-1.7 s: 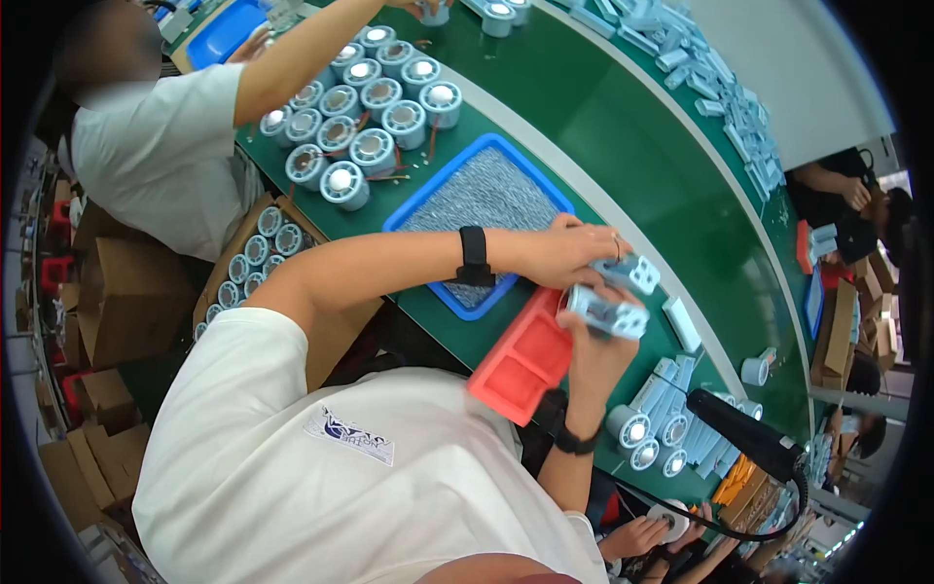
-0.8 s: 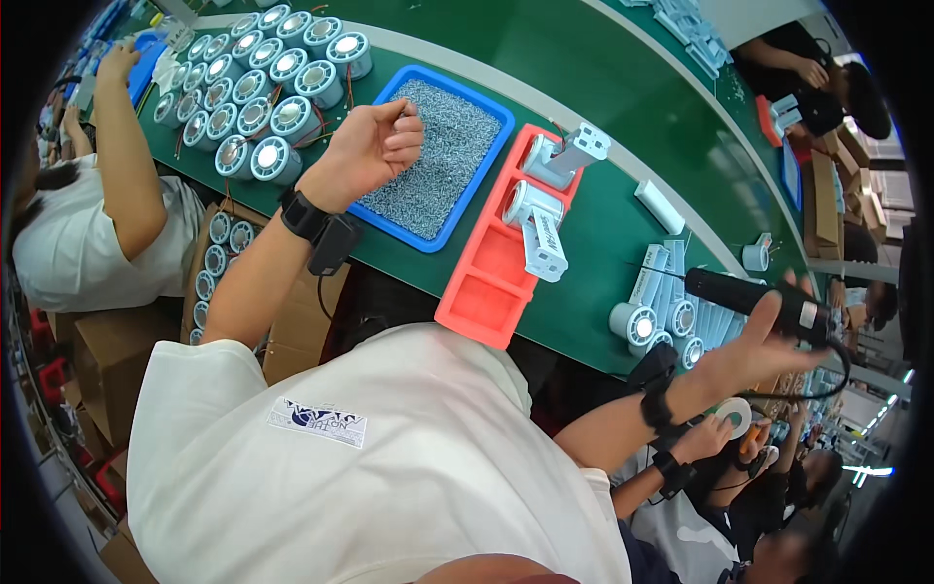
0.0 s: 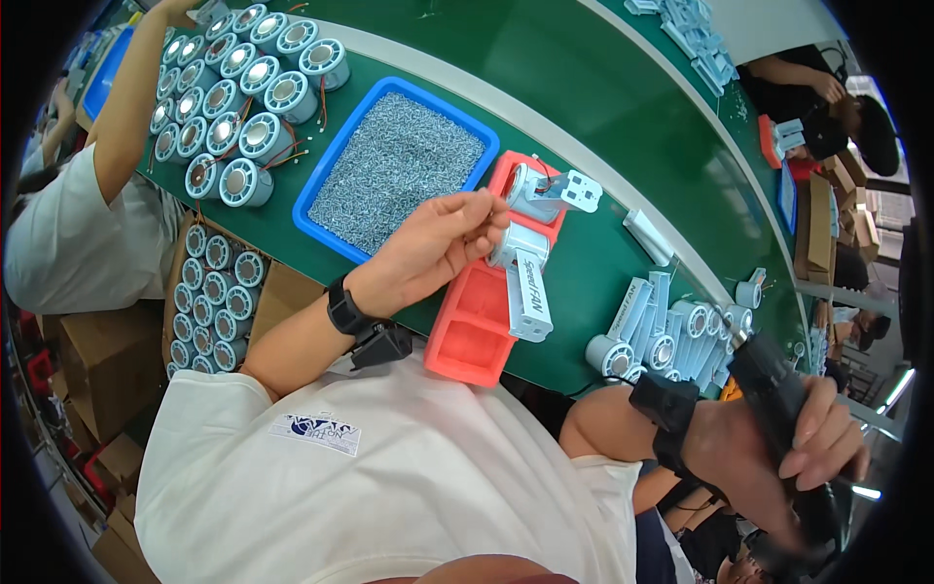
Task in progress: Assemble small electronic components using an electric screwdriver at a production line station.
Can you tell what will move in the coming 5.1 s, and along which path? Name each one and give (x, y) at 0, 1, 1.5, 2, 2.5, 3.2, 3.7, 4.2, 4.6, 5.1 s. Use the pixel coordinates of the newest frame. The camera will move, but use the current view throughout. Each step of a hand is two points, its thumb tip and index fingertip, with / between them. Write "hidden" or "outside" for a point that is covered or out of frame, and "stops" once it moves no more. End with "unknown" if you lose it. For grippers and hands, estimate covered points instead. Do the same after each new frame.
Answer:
black electric screwdriver: (784, 420) (731, 334) (736, 350) (735, 353) (731, 346) (725, 341) (726, 345) (716, 343) (736, 367) (732, 375)
light blue handheld fan body: (552, 191) (549, 202) (556, 207) (552, 207) (560, 205) (565, 208) (566, 212) (563, 206) (573, 216) (558, 224)
left hand: (484, 201)/(505, 213) (517, 190)/(529, 201) (522, 181)/(537, 202) (515, 175)/(534, 201) (461, 200)/(488, 230) (519, 180)/(527, 190) (527, 180)/(532, 187) (529, 181)/(534, 190) (530, 197)/(536, 201) (526, 212)/(536, 217)
right hand: (807, 550)/(837, 450) (802, 433)/(792, 330) (796, 454)/(797, 348) (793, 460)/(798, 350) (795, 476)/(816, 320) (785, 469)/(795, 332) (788, 479)/(790, 341) (779, 453)/(776, 340) (788, 462)/(793, 354) (796, 433)/(793, 365)

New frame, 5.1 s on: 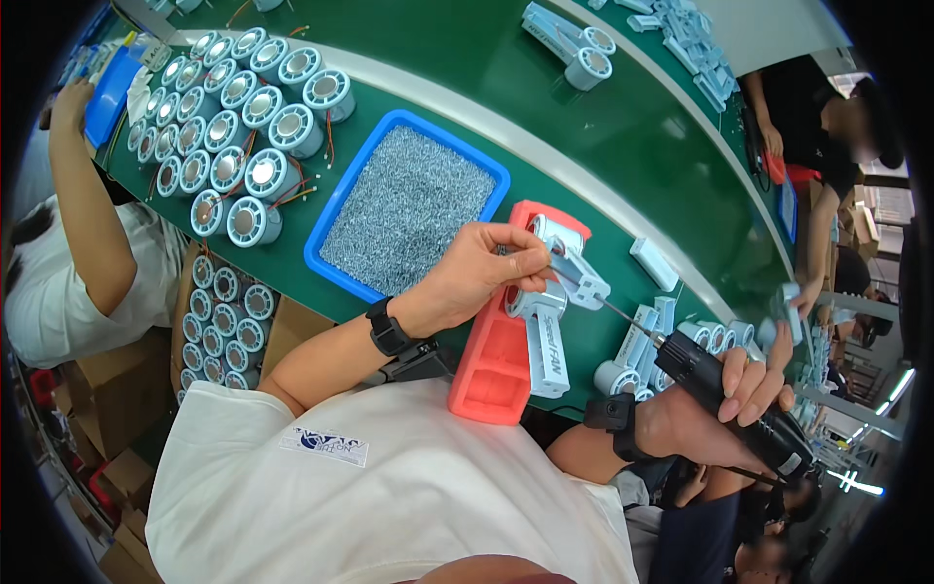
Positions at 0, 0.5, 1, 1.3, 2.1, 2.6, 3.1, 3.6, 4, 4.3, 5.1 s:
black electric screwdriver: (733, 403) (725, 397) (725, 376) (745, 412) (715, 408) (709, 400) (710, 406) (713, 424) (700, 403) (704, 413) (694, 413)
left hand: (536, 251)/(546, 254) (464, 246)/(485, 264) (492, 248)/(504, 251) (498, 217)/(502, 231) (463, 244)/(487, 270) (476, 279)/(488, 302) (486, 289)/(499, 290) (496, 300)/(506, 300) (511, 293)/(520, 292) (516, 293)/(524, 293) (514, 302)/(525, 300)
right hand: (791, 454)/(789, 395) (780, 499)/(791, 393) (766, 480)/(770, 373) (771, 495)/(793, 407) (778, 484)/(783, 411) (766, 507)/(772, 400) (765, 499)/(777, 407) (760, 520)/(781, 437) (753, 493)/(767, 411) (742, 508)/(768, 425) (754, 504)/(742, 422)

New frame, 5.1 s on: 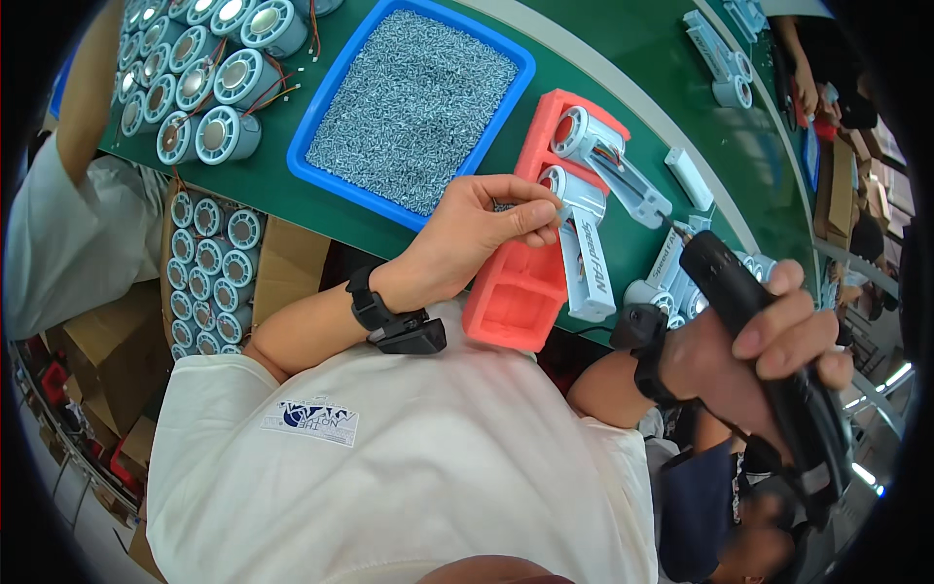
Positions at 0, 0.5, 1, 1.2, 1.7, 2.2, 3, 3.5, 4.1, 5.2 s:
black electric screwdriver: (768, 353) (715, 508) (718, 512) (719, 531) (742, 449) (750, 435) (743, 404) (721, 348) (753, 415) (744, 407)
light blue handheld fan body: (581, 241) (581, 241) (584, 241) (578, 237) (590, 232) (592, 232) (592, 232) (601, 240) (596, 231) (590, 239)
left hand: (545, 205)/(555, 204) (543, 229)/(554, 225) (545, 236)/(556, 231) (551, 231)/(558, 230) (562, 228)/(571, 226) (539, 214)/(555, 230) (521, 219)/(530, 232) (574, 217)/(579, 221) (484, 186)/(508, 208) (551, 211)/(556, 226)
right hand: (816, 469)/(823, 372) (733, 560)/(755, 537) (715, 583)/(746, 552) outside/(747, 555) (777, 518)/(788, 487) (787, 513)/(801, 461) (754, 472)/(782, 438) (780, 448)/(800, 406) (792, 500)/(810, 438) (790, 472)/(802, 432)

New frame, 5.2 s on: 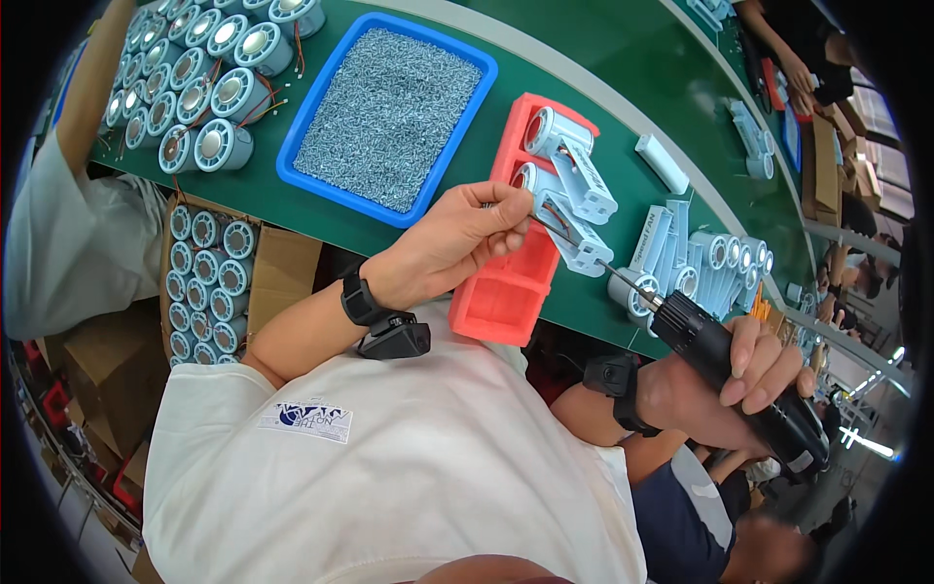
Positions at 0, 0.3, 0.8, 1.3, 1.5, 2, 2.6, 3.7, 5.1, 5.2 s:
black electric screwdriver: (740, 377) (742, 379) (746, 393) (734, 369) (736, 378) (788, 274) stops
light blue handheld fan body: (566, 158) (566, 158) (566, 158) (566, 158) (566, 158) (566, 158) (812, 413) hidden hidden hidden
light blue handheld fan body: (562, 222) (562, 221) (566, 218) (559, 217) (560, 215) (589, 225) (797, 411) hidden hidden hidden
left hand: (521, 198)/(528, 213) (522, 200)/(530, 214) (526, 235)/(535, 242) (532, 222)/(548, 230) (532, 220)/(550, 231) (397, 125)/(406, 103) (505, 273)/(491, 262) (457, 191)/(472, 168) outside outside
right hand: (799, 435)/(805, 387) (801, 427)/(805, 382) (804, 466)/(807, 404) (779, 415)/(778, 395) (784, 425)/(778, 396) (750, 297)/(787, 288) (790, 498)/(789, 473) (522, 341)/(529, 343) (572, 263)/(562, 261) (580, 262)/(570, 264)

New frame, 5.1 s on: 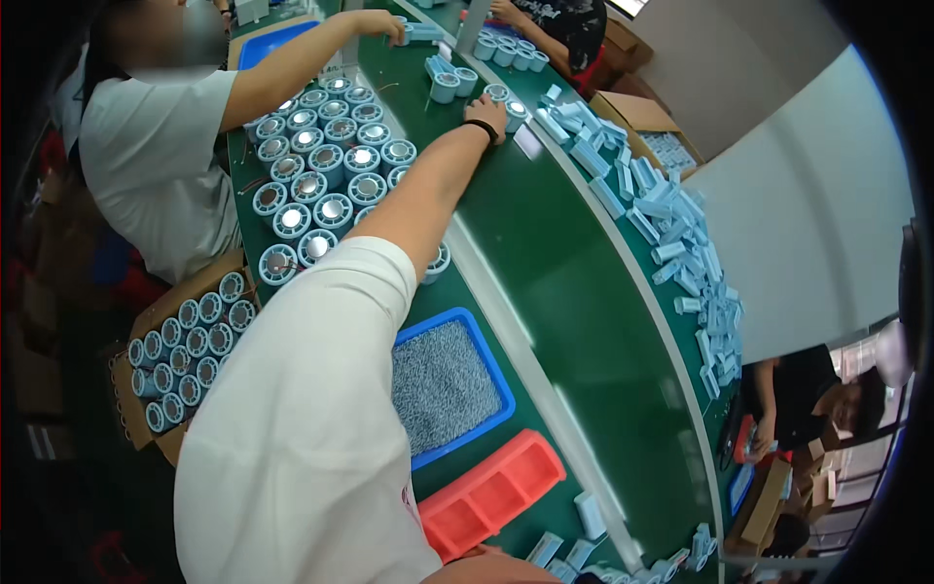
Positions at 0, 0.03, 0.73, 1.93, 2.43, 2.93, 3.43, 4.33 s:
light blue handheld fan body: (514, 114) (513, 114) (551, 542) (564, 475) (557, 490) (554, 498) stops
light blue handheld fan body: (495, 98) (494, 98) (521, 550) (524, 531) (513, 530) (509, 521) stops
left hand: (492, 125)/(490, 99) (501, 129)/(497, 104) (482, 543)/(512, 502) (471, 500)/(500, 493) (466, 491)/(510, 485) (430, 392)/(437, 387) (434, 354)/(442, 376) (512, 447)/(516, 454)
right hand: (482, 548)/(475, 542) (488, 550)/(479, 547) (495, 519)/(563, 504) (532, 476)/(560, 470) (526, 482)/(550, 469) outside outside unknown

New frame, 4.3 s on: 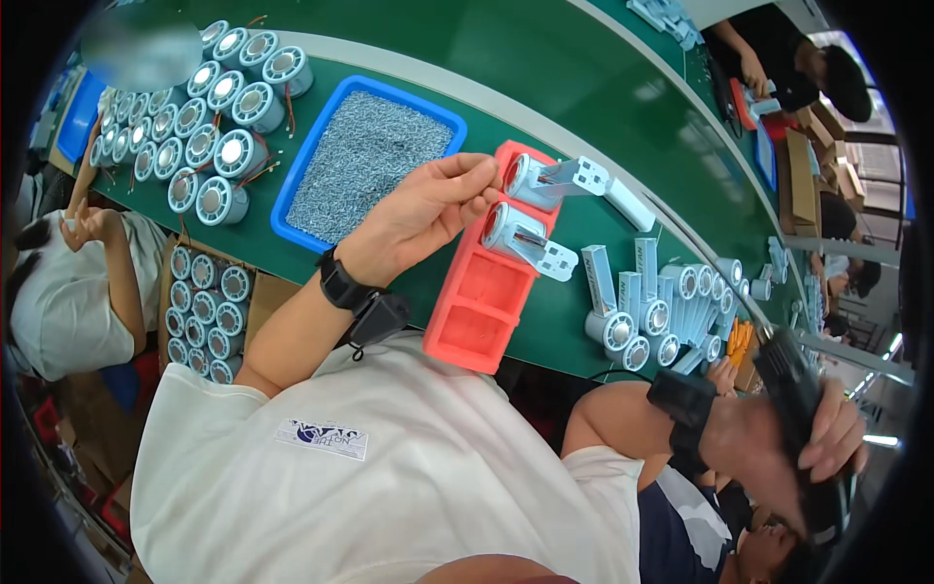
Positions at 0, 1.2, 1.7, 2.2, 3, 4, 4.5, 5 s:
black electric screwdriver: (803, 431) (744, 320) (731, 305) (737, 296) (741, 323) (726, 268) (742, 323) (736, 316)
light blue handheld fan body: (555, 180) (555, 180) (555, 180) (555, 180) (563, 198) (558, 191) (560, 200) (555, 204)
left hand: (481, 161)/(492, 167) (460, 170)/(483, 189) (486, 156)/(503, 190) (496, 168)/(502, 198) (531, 183)/(537, 195) (505, 181)/(509, 202) (527, 181)/(529, 191) (533, 198)/(532, 208)
right hand: (818, 529)/(845, 456) (815, 428)/(812, 315) (800, 429)/(800, 303) (809, 417)/(790, 294) (806, 407)/(801, 333) (815, 357)/(777, 272) (802, 405)/(789, 325) (803, 365)/(785, 314)

